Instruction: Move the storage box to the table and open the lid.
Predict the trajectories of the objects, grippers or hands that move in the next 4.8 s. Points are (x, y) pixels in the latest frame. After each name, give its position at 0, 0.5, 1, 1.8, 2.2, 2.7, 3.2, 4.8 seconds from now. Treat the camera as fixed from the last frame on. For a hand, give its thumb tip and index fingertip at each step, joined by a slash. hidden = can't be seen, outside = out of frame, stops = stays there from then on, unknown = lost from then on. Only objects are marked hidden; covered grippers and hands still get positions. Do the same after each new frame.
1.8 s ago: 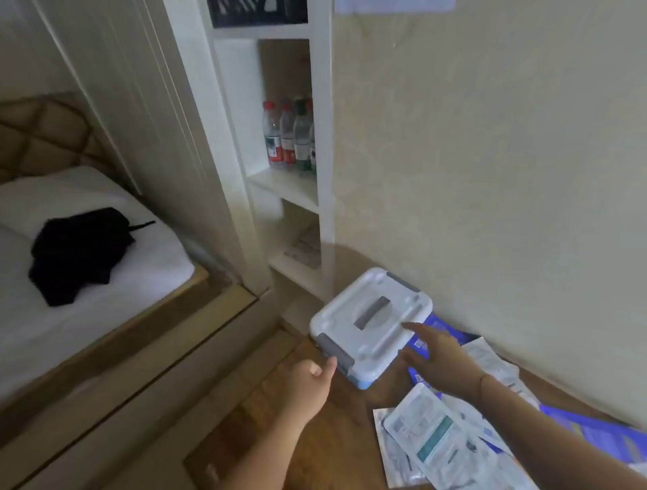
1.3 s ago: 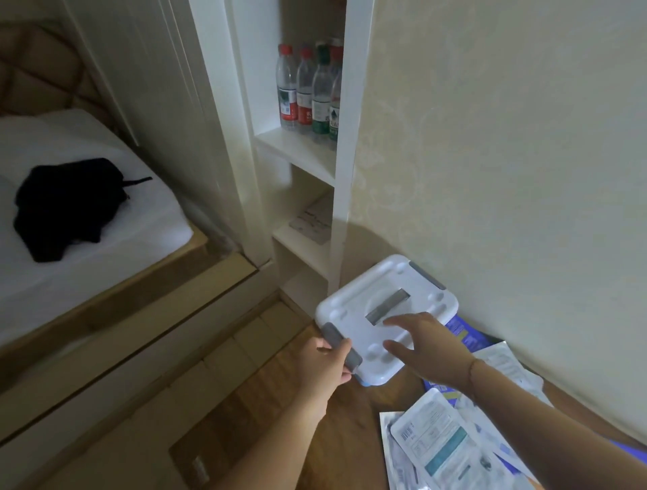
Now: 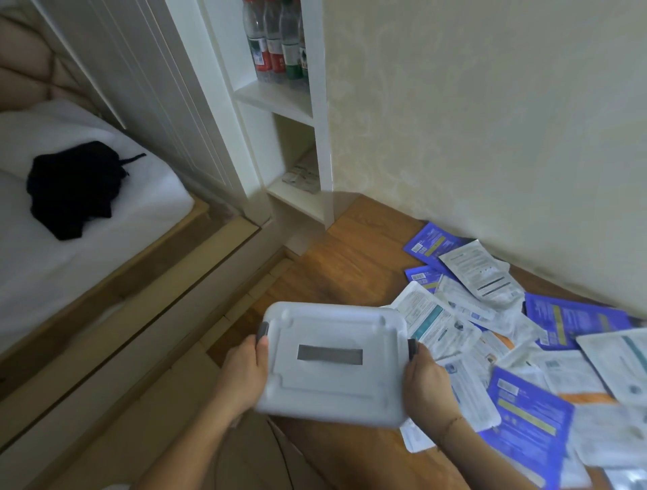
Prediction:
white box lid with gray handle: (332, 361) (334, 362) (427, 379) outside outside outside outside outside
blue plastic storage box: (332, 382) (333, 386) (446, 410) hidden hidden hidden hidden hidden
left hand: (263, 334)/(266, 354) (254, 342)/(276, 357) (361, 342)/(368, 330) outside outside outside outside unknown
right hand: (412, 356)/(400, 351) (421, 351)/(410, 348) (534, 415)/(514, 401) unknown

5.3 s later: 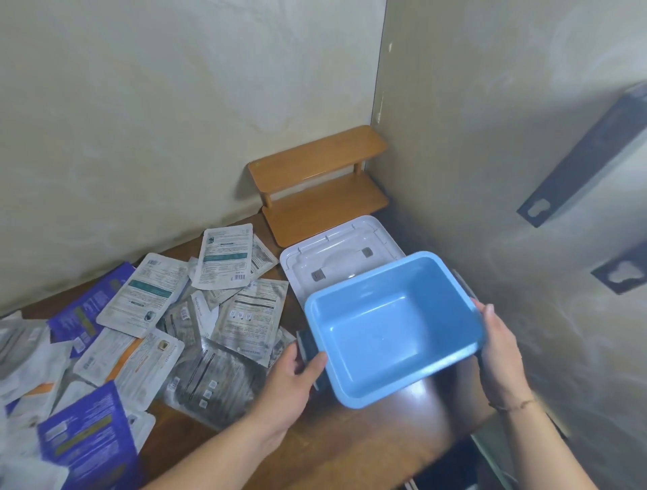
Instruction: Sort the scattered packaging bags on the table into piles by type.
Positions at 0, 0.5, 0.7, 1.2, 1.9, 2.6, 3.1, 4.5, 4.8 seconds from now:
blue plastic storage box: (392, 328) (375, 330) stops
silver packet with bottle picture: (214, 384) (214, 384) (214, 384) (214, 384) (206, 373) (162, 469) outside outside outside
purple packet with gold stripes: (89, 439) (86, 447) (88, 461) (39, 420) (29, 392) (42, 390) stops
left hand: (325, 354)/(326, 342) (130, 460)/(116, 424) outside outside (34, 453)/(33, 409) (99, 467)/(126, 477) outside outside outside
right hand: (495, 301)/(463, 294) (286, 400)/(293, 380) (125, 483)/(132, 442) (40, 487)/(57, 421) (184, 410)/(218, 363) (190, 438)/(192, 451) outside outside (90, 441)/(105, 419)

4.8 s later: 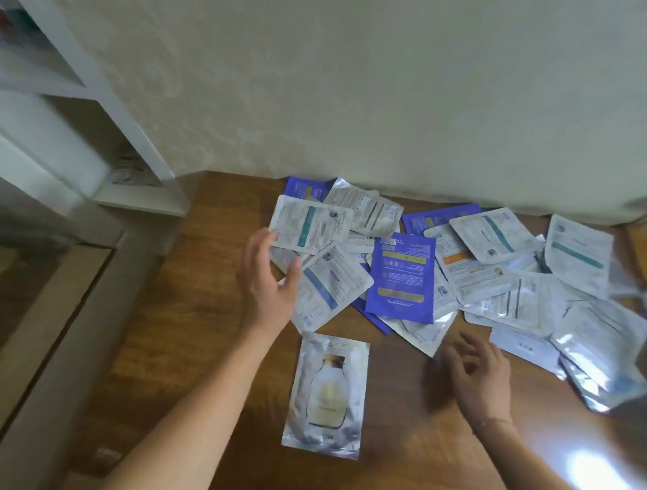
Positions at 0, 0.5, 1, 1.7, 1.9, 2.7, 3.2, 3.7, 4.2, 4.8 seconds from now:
silver packet with bottle picture: (600, 341) (596, 334) (582, 337) (563, 360) (524, 369) (335, 392) (327, 396) (330, 394) (326, 384) (326, 384)
silver packet with bottle picture: (630, 377) (630, 377) (630, 377) (630, 377) (630, 377) (630, 377) (630, 377) (630, 377) (630, 377) (600, 368)
left hand: (302, 254)/(277, 228) (393, 250)/(394, 236) (598, 365)/(592, 341) (563, 307)/(611, 354) (536, 316)/(524, 323) (307, 401)/(305, 387) (320, 448)/(299, 375) (328, 449)/(306, 384) (518, 377)/(506, 350) (567, 350)/(568, 369)
right hand: (445, 348)/(453, 336) (549, 347)/(556, 338) (621, 356)/(628, 365) (637, 401)/(621, 393) (613, 394)/(593, 381) (367, 356)/(367, 335) (352, 360)/(354, 339) (355, 349)/(356, 335) (569, 364)/(567, 355) (632, 351)/(628, 348)

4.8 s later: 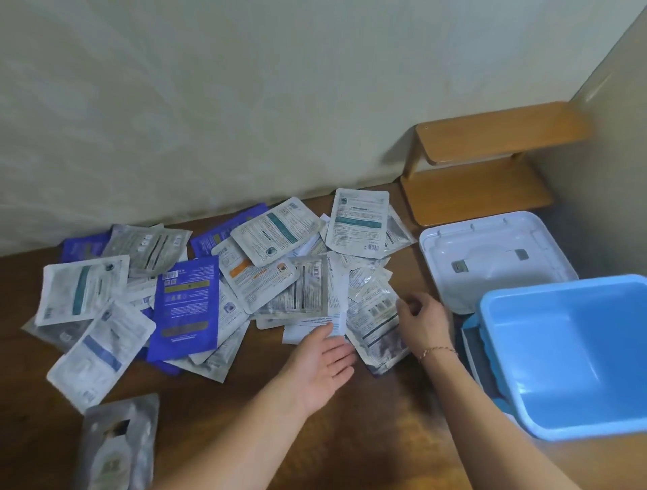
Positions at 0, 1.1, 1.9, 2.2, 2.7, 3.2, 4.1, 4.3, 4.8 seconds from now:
silver packet with bottle picture: (379, 328) (298, 416) (128, 470) (132, 464) (118, 469) (117, 435) stops
silver packet with bottle picture: hidden (364, 300) (364, 300) (364, 300) (364, 300) (364, 300) (358, 311) (359, 325) (368, 450)
left hand: (336, 326)/(350, 341) (254, 396)/(298, 396) outside/(63, 485) (63, 488)/(62, 468) outside/(79, 459) (285, 388)/(289, 343) (349, 363)/(345, 324) (348, 380)/(342, 338) outside/(361, 478)
right hand: (401, 301)/(408, 296) (316, 407)/(324, 381) (129, 454)/(135, 468) (130, 446)/(139, 458) (89, 484)/(130, 410) (365, 312)/(383, 310) (358, 306)/(364, 319) (368, 331)/(372, 339) (389, 446)/(383, 450)

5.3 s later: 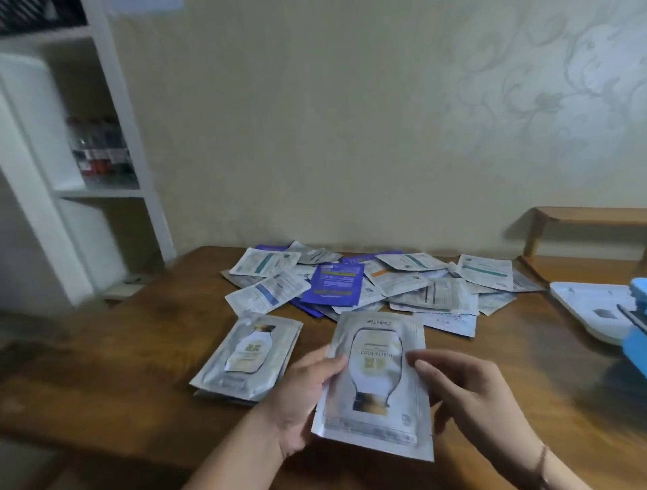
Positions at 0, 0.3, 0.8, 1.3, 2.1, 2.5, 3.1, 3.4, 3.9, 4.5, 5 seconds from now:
silver packet with bottle picture: (376, 379) (276, 337) (254, 330) (247, 339) (251, 355) stops
silver packet with bottle picture: (241, 281) (241, 281) (241, 281) (241, 281) (241, 281) (241, 281) (248, 281) (247, 279) (214, 313) (112, 329) (242, 329)
left hand: (346, 356)/(365, 350) (241, 327)/(232, 306) (207, 327)/(221, 315) (230, 366)/(195, 331) (239, 395)/(221, 347) (241, 396)/(228, 369) (231, 288)/(245, 282) (219, 286)/(244, 277) (174, 336)/(186, 332) (63, 344)/(79, 364) (200, 350)/(189, 331)
right hand: (419, 370)/(404, 363) (306, 330)/(303, 313) (309, 279)/(279, 300) (274, 322)/(281, 305) (267, 321)/(284, 300) (282, 328)/(298, 300) (287, 293)/(291, 284) (289, 289)/(291, 285) (203, 317)/(198, 332) (194, 304)/(188, 308) (280, 306)/(282, 288)

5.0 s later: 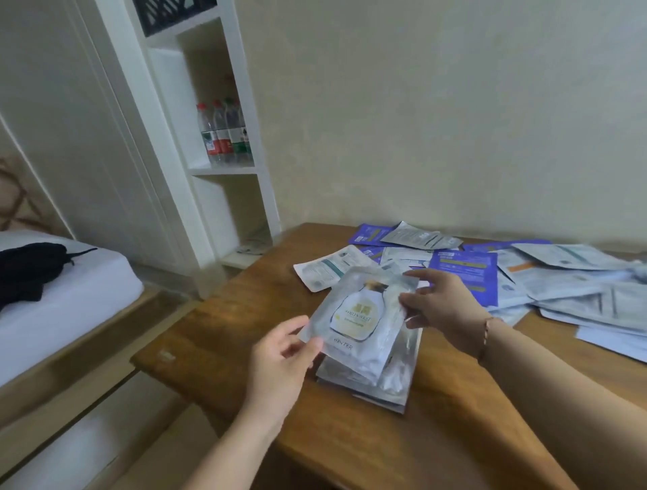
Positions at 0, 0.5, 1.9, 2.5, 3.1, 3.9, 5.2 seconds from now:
silver packet with bottle picture: (360, 318) (371, 342) (371, 342) (371, 342) (371, 342) (371, 342) hidden
silver packet with bottle picture: hidden hidden (504, 303) (504, 303) (578, 427) (579, 488) (378, 337)
purple packet with gold stripes: (465, 275) (465, 275) (516, 266) (516, 268) (519, 276) stops
white packet with blue stripe: (379, 279) (379, 279) (391, 284) (341, 295) (349, 286) stops
white packet with teal stripe: (332, 268) (332, 268) (332, 268) (331, 254) (318, 268) stops
left hand: (322, 337)/(309, 315) (355, 391)/(333, 336) (444, 287)/(439, 257) (388, 291)/(382, 259) outside/(594, 417) outside/(571, 474) (364, 368)/(345, 329)
right hand: (403, 298)/(404, 277) (394, 297)/(402, 280) (498, 303)/(507, 276) (528, 327)/(528, 273) outside outside/(534, 449) (403, 298)/(411, 279)

